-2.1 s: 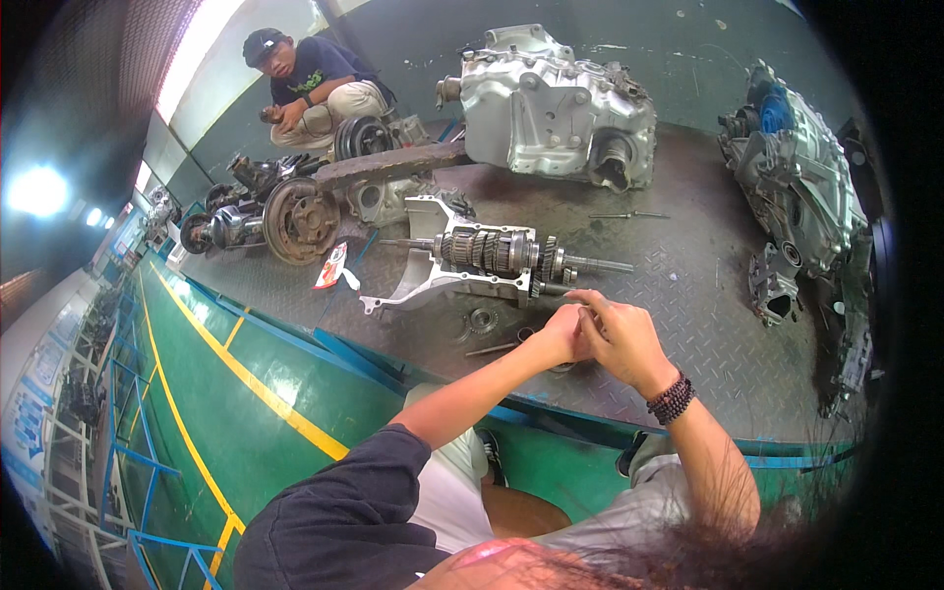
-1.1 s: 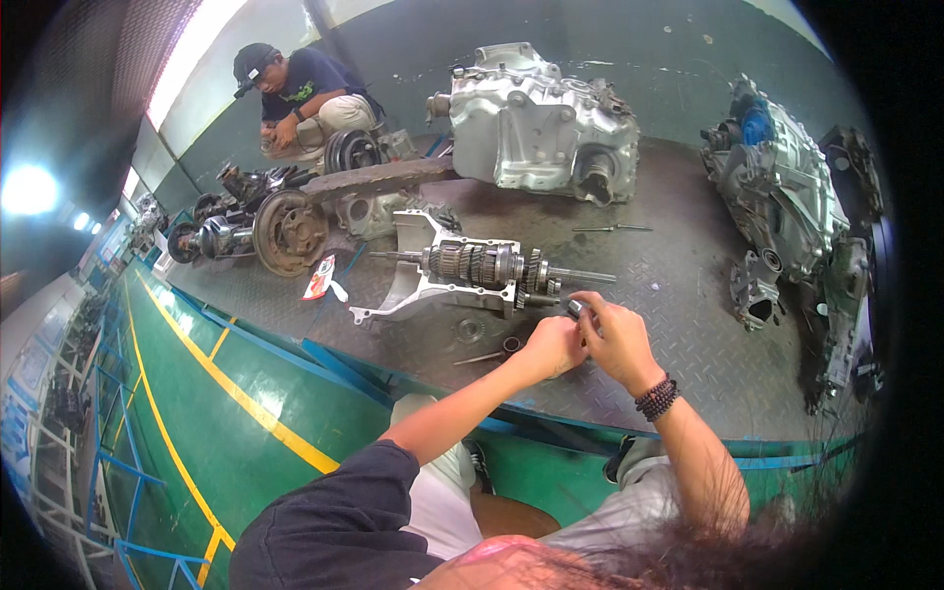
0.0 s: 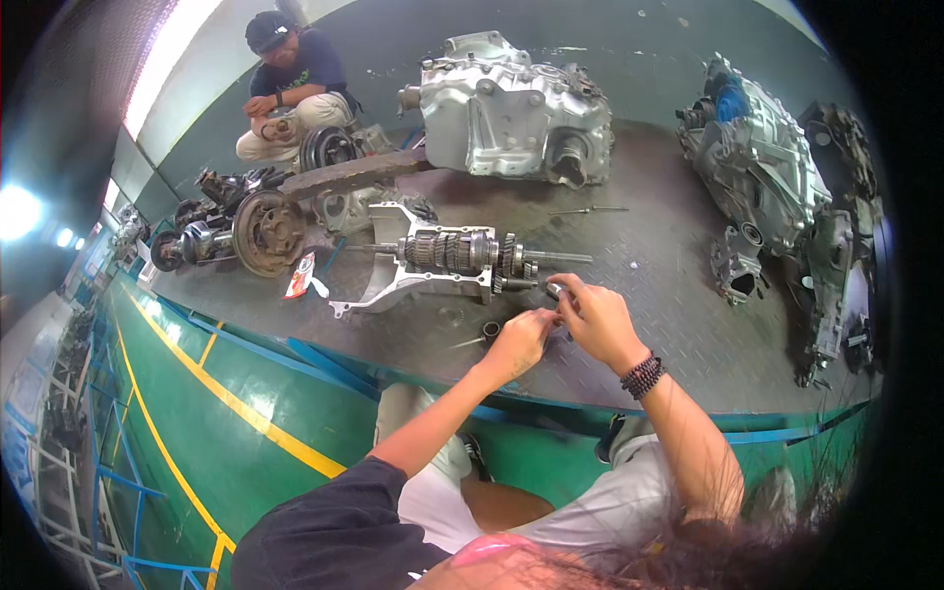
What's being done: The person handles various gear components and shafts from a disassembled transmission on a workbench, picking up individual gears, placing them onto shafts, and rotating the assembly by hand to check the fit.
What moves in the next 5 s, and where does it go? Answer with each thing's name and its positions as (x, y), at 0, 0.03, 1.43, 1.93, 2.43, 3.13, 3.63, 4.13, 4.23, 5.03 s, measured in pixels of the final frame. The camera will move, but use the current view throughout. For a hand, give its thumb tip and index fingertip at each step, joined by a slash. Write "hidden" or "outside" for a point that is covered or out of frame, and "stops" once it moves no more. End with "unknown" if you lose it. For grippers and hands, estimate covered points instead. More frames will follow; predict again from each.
brass synchronizer ring: hidden hidden hidden hidden hidden (444, 397) (486, 381) (498, 371) (500, 371) hidden
splined steel synchronizer hub: hidden hidden (527, 338) (527, 338) (527, 338) (527, 338) (532, 333) (499, 363) (501, 364) (475, 358)
left hand: (547, 328)/(557, 318) (547, 327)/(556, 318) (357, 206)/(348, 205) (363, 256)/(360, 233) (360, 247)/(353, 230) (424, 360)/(466, 374) (461, 362)/(492, 351) (474, 353)/(505, 341) (474, 354)/(504, 342) (459, 349)/(486, 340)
right hand: (561, 295)/(554, 282) (561, 295)/(554, 281) (568, 277)/(560, 264) (566, 284)/(556, 271) (560, 279)/(550, 266) (533, 318)/(533, 310) (535, 332)/(531, 315) (495, 350)/(497, 342) (497, 354)/(499, 346) (473, 369)/(482, 347)

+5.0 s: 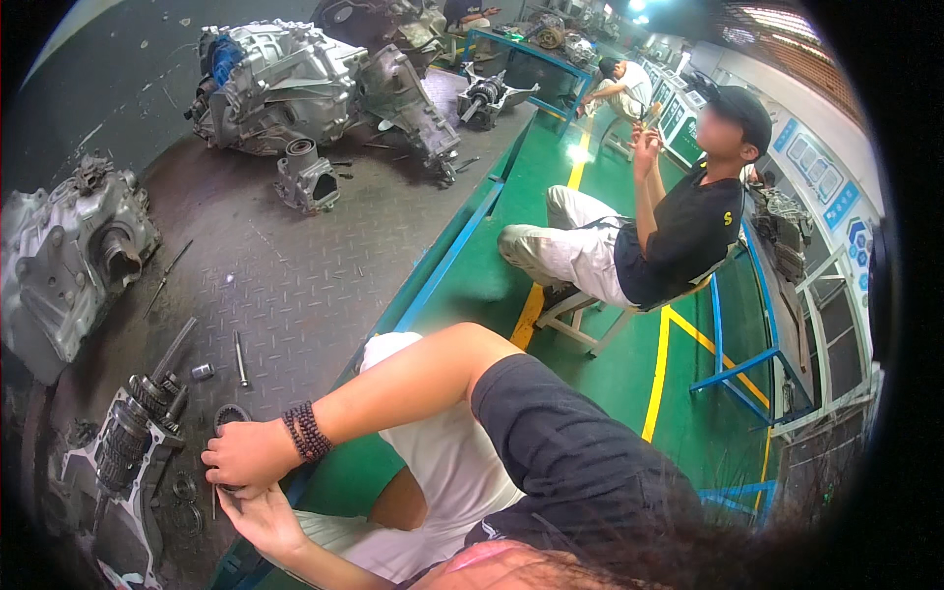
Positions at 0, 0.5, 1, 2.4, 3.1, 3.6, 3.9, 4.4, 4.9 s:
brass synchronizer ring: hidden hidden hidden (195, 450) (198, 465) (199, 475) (211, 470) (217, 431) (224, 402)
splined steel synchronizer hub: (233, 485) (224, 482) (217, 480) (195, 446) (223, 461) (200, 469) (201, 471) (211, 438) (221, 406)
left hand: (220, 494)/(220, 464) (220, 498)/(221, 467) (240, 478)/(200, 475) (223, 444)/(157, 436) (248, 447)/(193, 438) (200, 472)/(182, 462) (185, 484)/(190, 461) (203, 429)/(188, 422) (206, 485)/(176, 466)
right hand: (244, 491)/(225, 471) (239, 495)/(220, 466) (228, 498)/(220, 463) (187, 422)/(183, 435) (197, 458)/(203, 460) (200, 472)/(200, 458) (194, 465)/(202, 457) (186, 417)/(203, 432) (227, 429)/(211, 389)

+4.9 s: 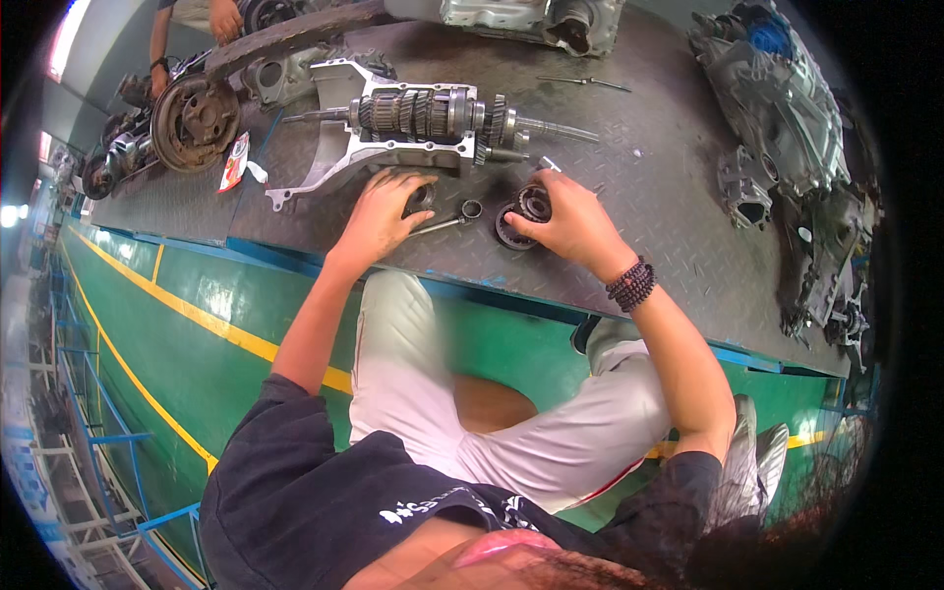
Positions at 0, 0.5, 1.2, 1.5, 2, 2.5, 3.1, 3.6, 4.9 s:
brass synchronizer ring: (535, 204) (518, 221) (517, 223) (516, 224) (518, 225) (521, 231) (521, 235) hidden hidden
splined steel synchronizer hub: (535, 204) (518, 221) (517, 223) (516, 224) (518, 225) (521, 231) (521, 235) hidden (491, 222)
small round steel gear: (417, 198) (250, 34) (236, 48) (235, 47) (210, 50) (233, 43) (235, 39) hidden hidden
left hand: (430, 215)/(430, 176) (280, 31)/(261, 22) (258, 47)/(221, 39) (258, 45)/(220, 38) (237, 38)/(196, 53) (256, 39)/(216, 37) (258, 33)/(211, 27) (374, 321)/(369, 295) (477, 250)/(499, 177)
right hand: (513, 218)/(537, 184) (512, 247)/(513, 195) (510, 248)/(506, 193) (509, 249)/(506, 193) (510, 252)/(508, 195) (515, 257)/(511, 203) (521, 261)/(512, 200) (502, 251)/(492, 196) (498, 251)/(491, 209)

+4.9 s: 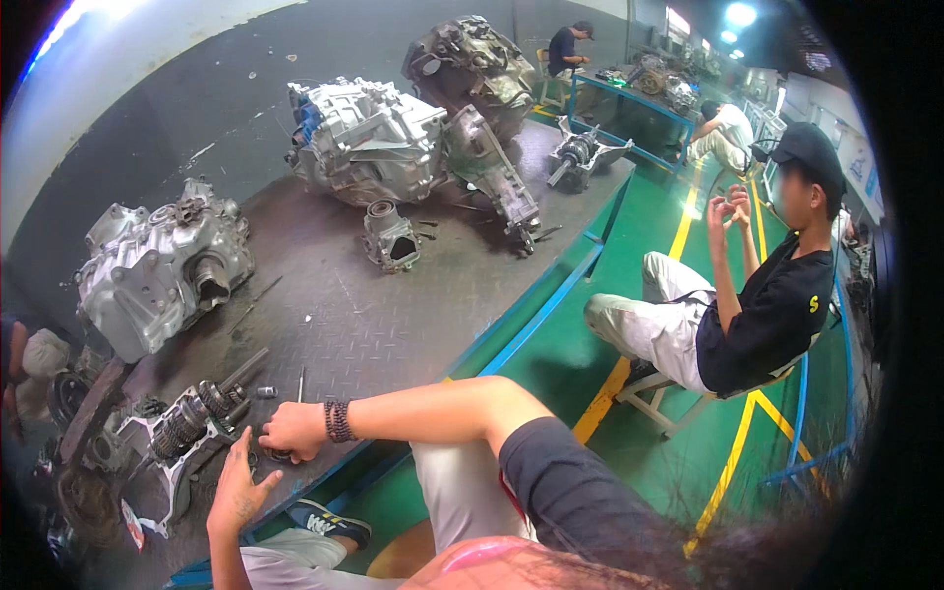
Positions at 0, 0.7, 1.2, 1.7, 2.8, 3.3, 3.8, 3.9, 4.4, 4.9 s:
brass synchronizer ring: hidden hidden hidden (254, 439) (264, 445) (266, 458) (252, 437) (254, 437) (277, 449) (268, 447)
splined steel synchronizer hub: (279, 451) (249, 433) (239, 439) (254, 438) (263, 438) (264, 448) (255, 442) (269, 441) (290, 446) (275, 450)
left hand: (277, 477)/(246, 427) (229, 441)/(249, 417) (237, 450)/(234, 417) (257, 459)/(254, 419) (240, 430)/(279, 417) (238, 441)/(272, 428) (230, 440)/(260, 416) (233, 440)/(267, 420) (247, 443)/(287, 428) (236, 433)/(304, 433)
right hand: (300, 462)/(271, 444) (258, 450)/(225, 418) (251, 458)/(212, 429) (272, 461)/(221, 420) (271, 466)/(220, 428) (272, 477)/(228, 452) (275, 470)/(223, 414) (276, 474)/(224, 414) (289, 480)/(235, 444) (291, 476)/(239, 442)

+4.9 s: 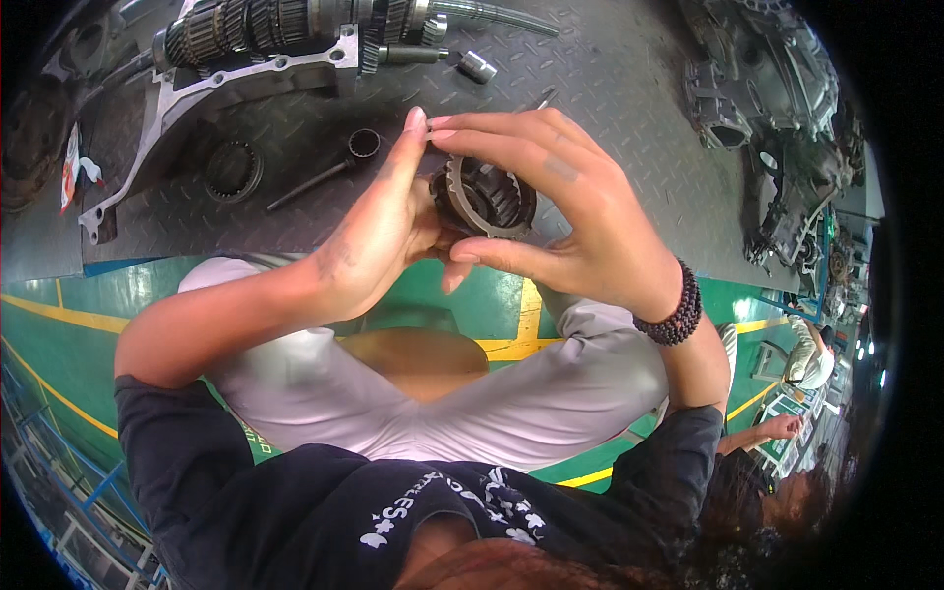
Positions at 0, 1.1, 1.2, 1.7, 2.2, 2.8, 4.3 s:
brass synchronizer ring: (490, 192) (508, 157) (513, 153) (525, 148) (510, 214) (470, 164) hidden
splined steel synchronizer hub: (475, 195) (484, 160) (483, 161) (491, 156) (494, 213) (470, 156) (496, 132)
left hand: (412, 97)/(508, 186) (467, 139)/(475, 108) (478, 152)/(466, 100) (493, 227)/(465, 51) (493, 273)/(539, 111) (469, 217)/(494, 89) (463, 166)/(511, 49)
right hand: (469, 264)/(437, 135) (493, 228)/(489, 83) (492, 226)/(490, 83) (544, 140)/(479, 127) (502, 136)/(434, 177) (482, 111)/(421, 120) (471, 174)/(506, 71)

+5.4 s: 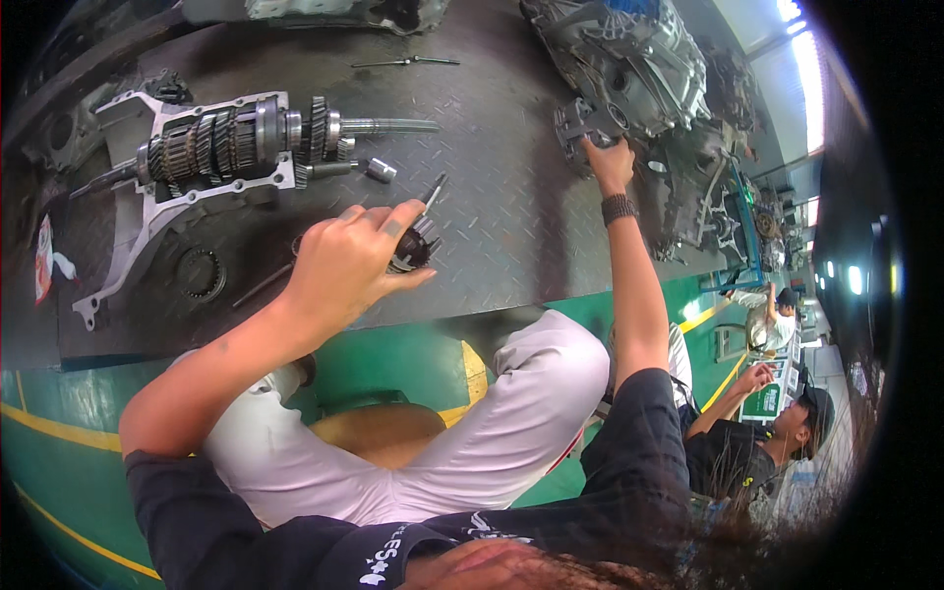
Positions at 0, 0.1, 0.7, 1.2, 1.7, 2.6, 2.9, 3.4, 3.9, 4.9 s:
splined steel synchronizer hub: (411, 248) (412, 245) (406, 237) (403, 246) (394, 249) (398, 232) (460, 156) (533, 83) (529, 101) (541, 90)
small aluminium extension housing: (588, 130) (581, 126) (479, 150) stops
left hand: (419, 276)/(413, 207) (419, 275)/(411, 207) (418, 273)/(405, 202) (405, 277)/(402, 194) (392, 278)/(365, 156) (385, 275)/(359, 154) (387, 277)/(365, 179) (397, 335)/(391, 246) (391, 323)/(389, 236) unknown
right hand: (580, 138)/(620, 135) (574, 142)/(610, 132) (502, 171)/(523, 130) (443, 240)/(452, 152) (389, 282)/(388, 202) (382, 267)/(384, 199) (427, 183)/(441, 120) (511, 97)/(522, 59) (506, 120)/(514, 76) (514, 102)/(519, 67)

